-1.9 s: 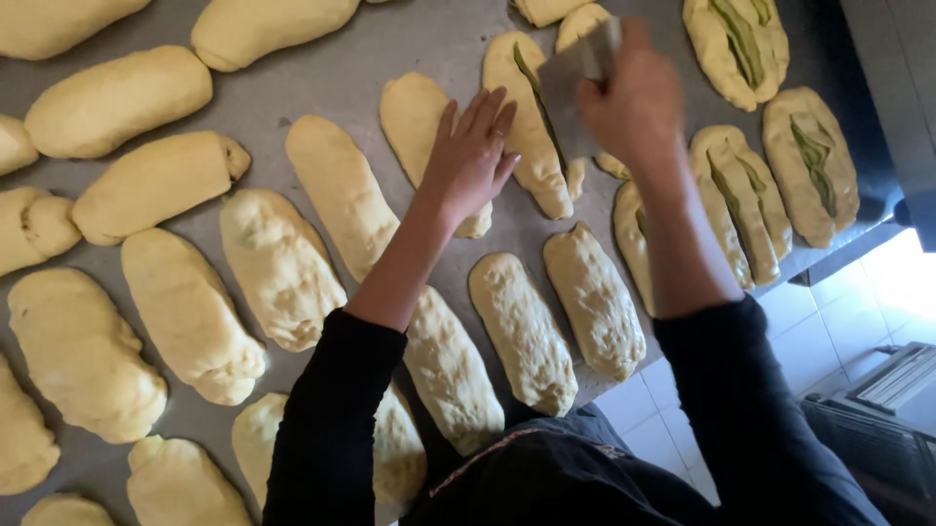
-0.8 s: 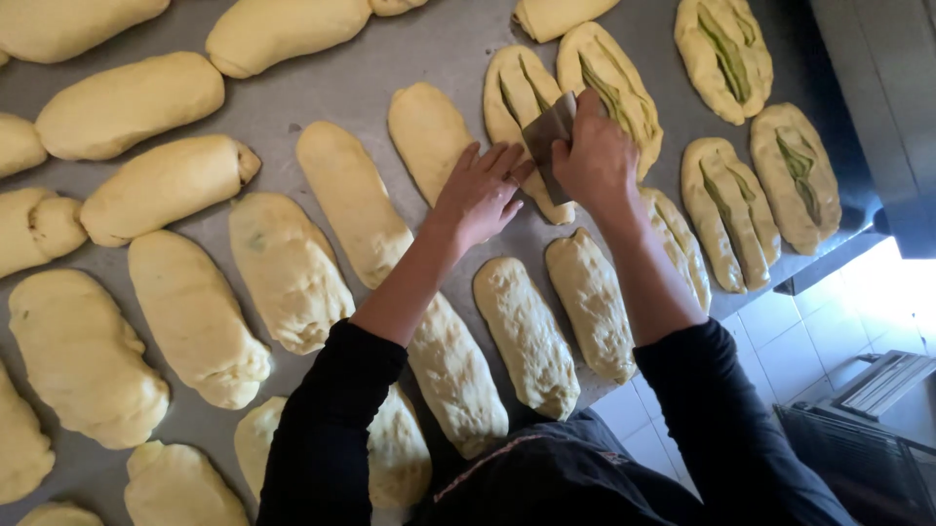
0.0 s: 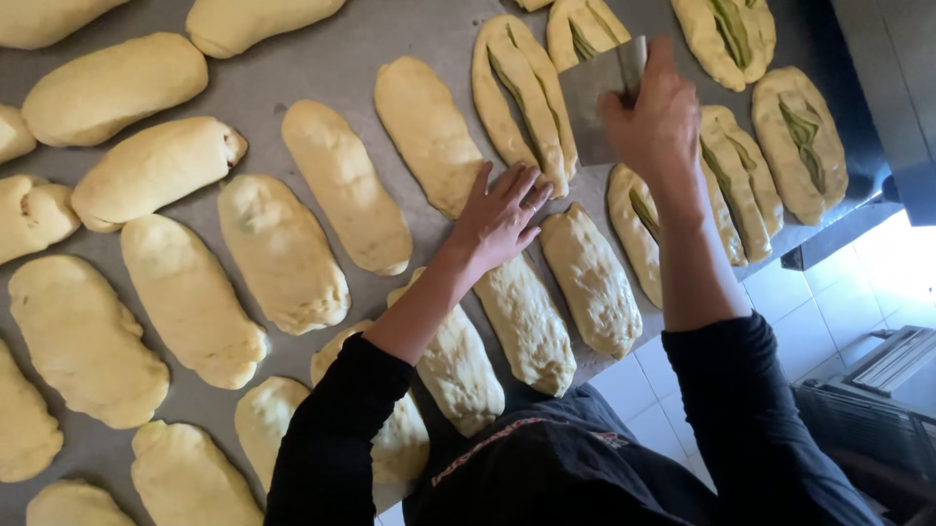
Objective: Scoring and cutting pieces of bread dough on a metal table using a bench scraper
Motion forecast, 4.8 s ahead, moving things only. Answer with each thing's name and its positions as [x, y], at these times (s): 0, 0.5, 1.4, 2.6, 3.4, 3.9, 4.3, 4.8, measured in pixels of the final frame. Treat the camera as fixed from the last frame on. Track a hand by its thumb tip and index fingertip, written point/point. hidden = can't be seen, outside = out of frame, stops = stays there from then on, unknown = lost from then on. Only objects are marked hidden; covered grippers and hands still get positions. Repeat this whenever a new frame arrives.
metal bench scraper: [600, 99] [530, 104] [604, 236] [614, 254] [636, 297] [582, 240] [584, 230] [630, 299]
left hand: [538, 228]/[550, 182] [529, 228]/[539, 190] [588, 288]/[585, 245] [585, 345]/[597, 313] [600, 389]/[623, 349] [574, 309]/[567, 261] [565, 306]/[557, 273] [583, 356]/[597, 315]
right hand: [623, 94]/[644, 72] [559, 122]/[558, 84] [624, 236]/[634, 211] [615, 268]/[641, 237] [641, 299]/[667, 265] [593, 246]/[615, 221] [592, 228]/[617, 193] [633, 307]/[663, 284]

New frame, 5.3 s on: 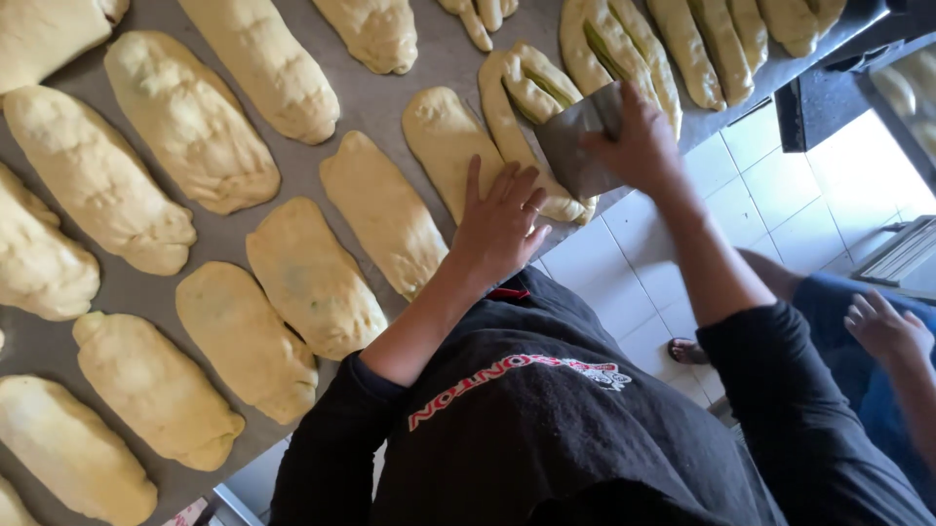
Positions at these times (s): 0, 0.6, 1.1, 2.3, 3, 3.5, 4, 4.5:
metal bench scraper: [581, 139] [620, 189] [636, 191] [473, 109] [470, 96] [515, 174] [526, 156] [513, 191]
left hand: [546, 228]/[542, 194] [568, 261]/[579, 214] [562, 264]/[574, 225] [463, 174]/[451, 127] [449, 169]/[439, 138] [494, 240]/[497, 197] [499, 259]/[512, 211] [498, 287]/[517, 246]
right hand: [583, 141]/[615, 89] [629, 189]/[660, 164] [636, 188]/[669, 168] [488, 113]/[503, 81] [486, 95]/[495, 19] [524, 181]/[548, 147] [541, 155]/[562, 124] [522, 202]/[542, 169]

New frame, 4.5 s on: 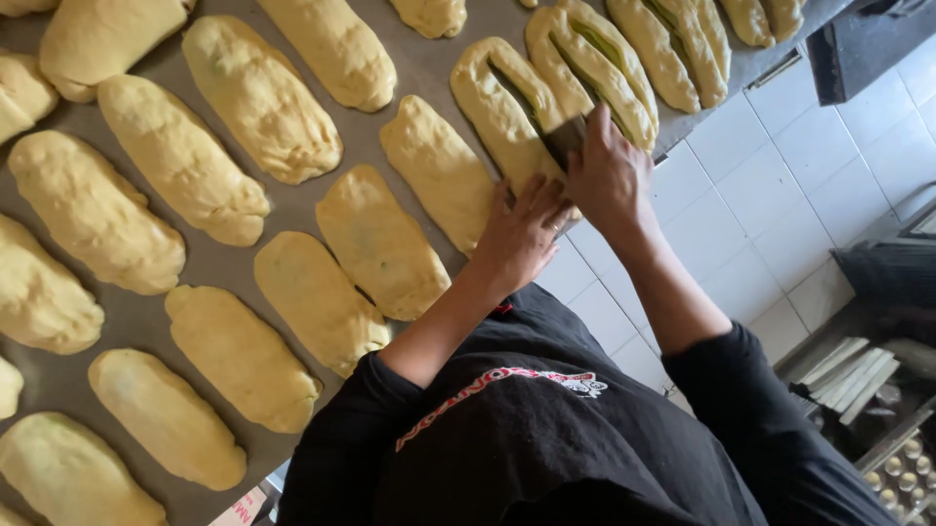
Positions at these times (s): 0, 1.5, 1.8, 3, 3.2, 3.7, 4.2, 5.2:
metal bench scraper: [566, 143] [531, 53] [543, 128] [577, 192] [652, 192] outside outside outside
left hand: [553, 245]/[572, 199] [529, 202]/[531, 140] [524, 213]/[524, 169] [543, 250]/[545, 215] [527, 221]/[534, 179] outside outside [426, 9]/outside
right hand: [575, 154]/[595, 118] [545, 48]/[562, 7] [551, 134]/[570, 99] [579, 196]/[607, 161] [650, 182]/[685, 154] outside outside outside

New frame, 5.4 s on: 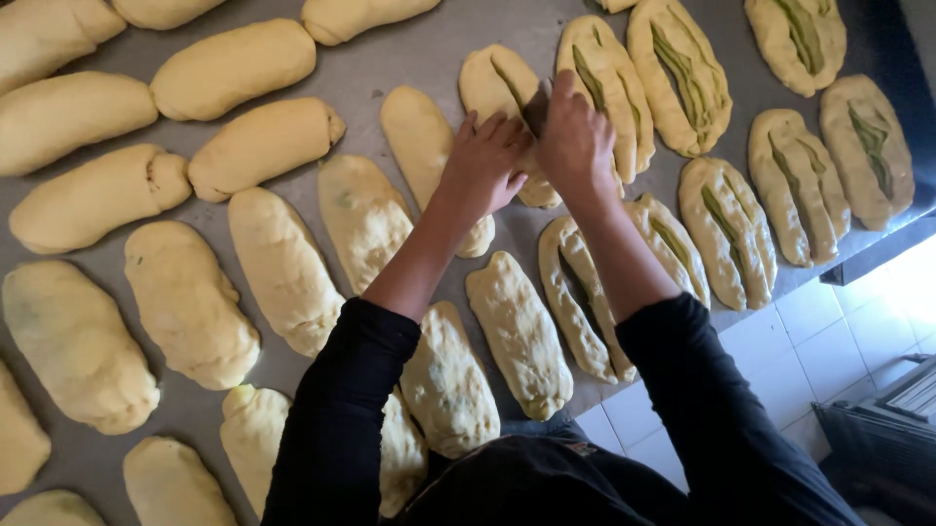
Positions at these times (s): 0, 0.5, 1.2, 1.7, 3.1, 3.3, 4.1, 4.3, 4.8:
metal bench scraper: [537, 111] [620, 101] [560, 86] [487, 57] [603, 122] [605, 132] [558, 271] [530, 283] [522, 260]
left hand: [520, 172]/[528, 136] [547, 229]/[562, 189] [505, 163]/[503, 118] [490, 140]/[487, 110] [537, 224]/[547, 184] [534, 228]/[544, 187] [499, 317]/[496, 275] [511, 328]/[507, 282] [496, 322]/[489, 294]
right hand: [564, 123]/[570, 81] [634, 95]/[670, 62] [569, 86]/[594, 35] [502, 82]/[516, 35] [608, 114]/[641, 86] [627, 130]/[645, 84] [578, 262]/[597, 244] [543, 287]/[563, 269] [530, 263]/[551, 231]

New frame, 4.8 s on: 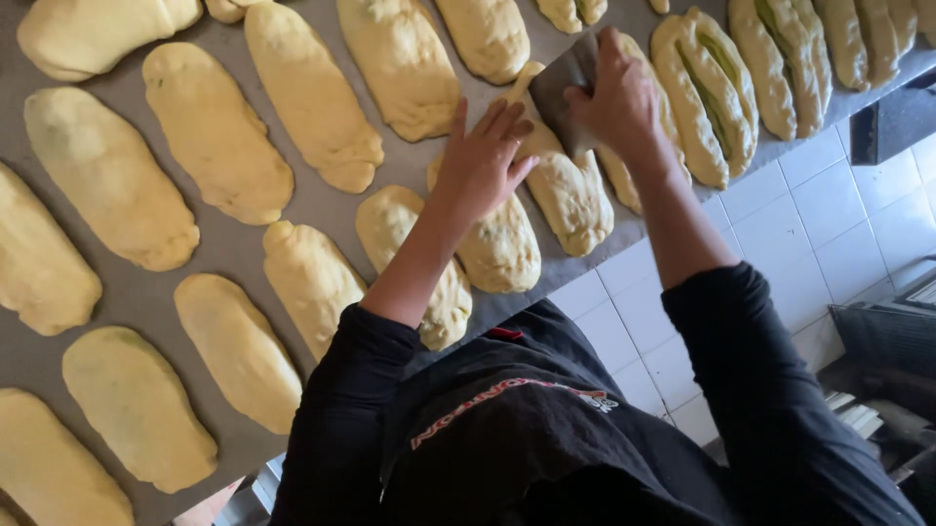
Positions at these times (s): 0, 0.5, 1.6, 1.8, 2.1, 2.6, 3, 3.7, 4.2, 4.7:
metal bench scraper: [565, 91] [605, 155] [621, 208] [588, 171] [652, 238] [552, 129] [534, 114] [581, 190] [617, 185] [583, 213]
left hand: [538, 159]/[530, 129] [555, 215]/[569, 172] [580, 272]/[593, 228] [579, 274]/[592, 232] [566, 258]/[576, 215] [535, 204]/[536, 149] [523, 194]/[520, 158] [550, 250]/[561, 205] [576, 267]/[593, 230] [565, 285]/[581, 250]
right hand: [573, 92]/[597, 50] [622, 160]/[646, 127] [626, 214]/[653, 192] [606, 187]/[624, 165] [652, 234]/[694, 202] [565, 136]/[588, 105] [558, 118]/[567, 91] [586, 202]/[612, 177] [615, 188]/[663, 154] [590, 230]/[616, 203]

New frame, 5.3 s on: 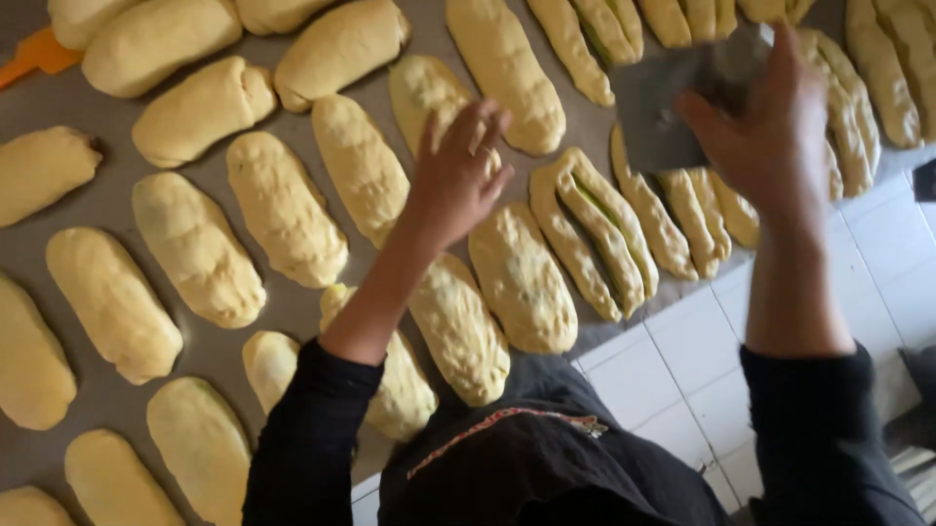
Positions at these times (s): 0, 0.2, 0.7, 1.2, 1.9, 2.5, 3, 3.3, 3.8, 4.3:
metal bench scraper: [680, 105] [545, 9] outside outside [530, 60] [548, 100] [605, 57] [519, 37] outside outside
left hand: [510, 173]/[508, 111] [489, 89]/[473, 28] [499, 69]/[487, 19] [508, 94]/[509, 40] [505, 126]/[501, 88] [531, 186]/[540, 145] [524, 193]/[537, 152] [523, 196]/[539, 150] [485, 90]/[475, 41] [468, 77]/[458, 59]
right hand: [684, 106]/[744, 25] outside [511, 0]/outside outside [535, 68]/[560, 27] [556, 94]/[581, 62] [605, 61]/[643, 13] [542, 39]/outside outside outside

